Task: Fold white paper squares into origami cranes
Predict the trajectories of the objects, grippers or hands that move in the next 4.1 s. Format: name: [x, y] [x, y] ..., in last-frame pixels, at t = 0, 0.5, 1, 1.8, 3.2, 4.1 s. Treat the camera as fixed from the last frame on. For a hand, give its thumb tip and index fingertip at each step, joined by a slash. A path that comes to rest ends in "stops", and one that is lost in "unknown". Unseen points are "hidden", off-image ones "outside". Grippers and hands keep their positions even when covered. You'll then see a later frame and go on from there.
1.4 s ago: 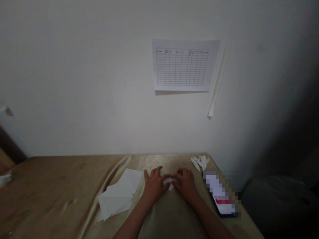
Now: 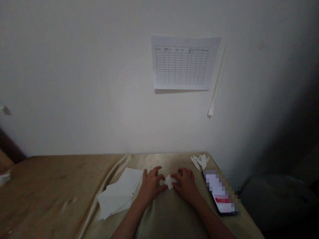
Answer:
right hand: [174, 184]/[171, 176] [175, 183]/[172, 176] [177, 181]/[177, 181] [176, 182]/[174, 181] [176, 180]/[173, 179] [175, 179]/[172, 178]

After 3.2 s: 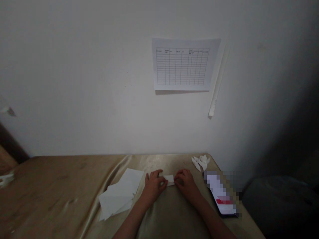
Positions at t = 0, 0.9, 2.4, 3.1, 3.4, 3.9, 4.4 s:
left hand: [166, 183]/[166, 184] [167, 191]/[168, 179] [170, 188]/[168, 181] [170, 189]/[168, 180] [171, 185]/[168, 180] stops

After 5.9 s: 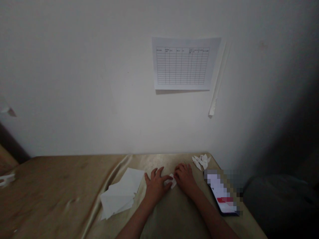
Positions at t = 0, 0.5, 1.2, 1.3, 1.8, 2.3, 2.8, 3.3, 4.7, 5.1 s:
right hand: [175, 176]/[174, 176] [175, 180]/[174, 177] [174, 188]/[175, 177] [174, 189]/[175, 177] [176, 177]/[174, 176] [175, 180]/[175, 177] [174, 189]/[175, 177] [175, 178]/[174, 177] [175, 177]/[175, 176] [173, 187]/[174, 176]

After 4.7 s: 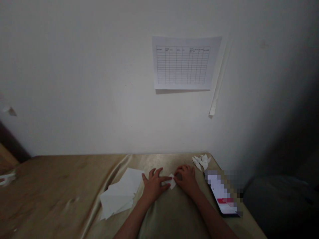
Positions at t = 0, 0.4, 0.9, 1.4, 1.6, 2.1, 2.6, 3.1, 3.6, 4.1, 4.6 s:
right hand: [175, 178]/[175, 176] [173, 187]/[174, 176] [172, 192]/[173, 175] [176, 184]/[171, 181] [177, 182]/[171, 183] [174, 185]/[171, 182] [172, 185]/[171, 183] [172, 182]/[171, 183] [173, 179]/[171, 181] [174, 179]/[171, 178] [174, 179]/[170, 178]

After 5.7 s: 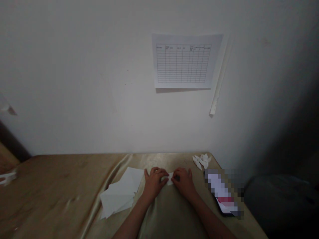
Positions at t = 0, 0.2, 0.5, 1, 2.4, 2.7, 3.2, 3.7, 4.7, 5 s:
right hand: [174, 178]/[173, 179] [174, 178]/[173, 179] [173, 178]/[171, 178] [172, 178]/[171, 178] [181, 182]/[172, 177] [179, 180]/[172, 177] [176, 176]/[176, 173] [176, 176]/[177, 173] [175, 176]/[174, 175] [175, 174]/[173, 172]

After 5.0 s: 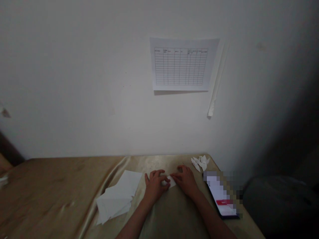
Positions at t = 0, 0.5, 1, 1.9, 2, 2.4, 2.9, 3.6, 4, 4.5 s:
right hand: [174, 177]/[172, 175] [175, 177]/[173, 175] [172, 178]/[171, 178] [174, 184]/[173, 183] [174, 184]/[173, 184] [173, 180]/[173, 179] [173, 176]/[172, 175] [173, 177]/[172, 177] [174, 182]/[173, 181] [174, 180]/[172, 179]

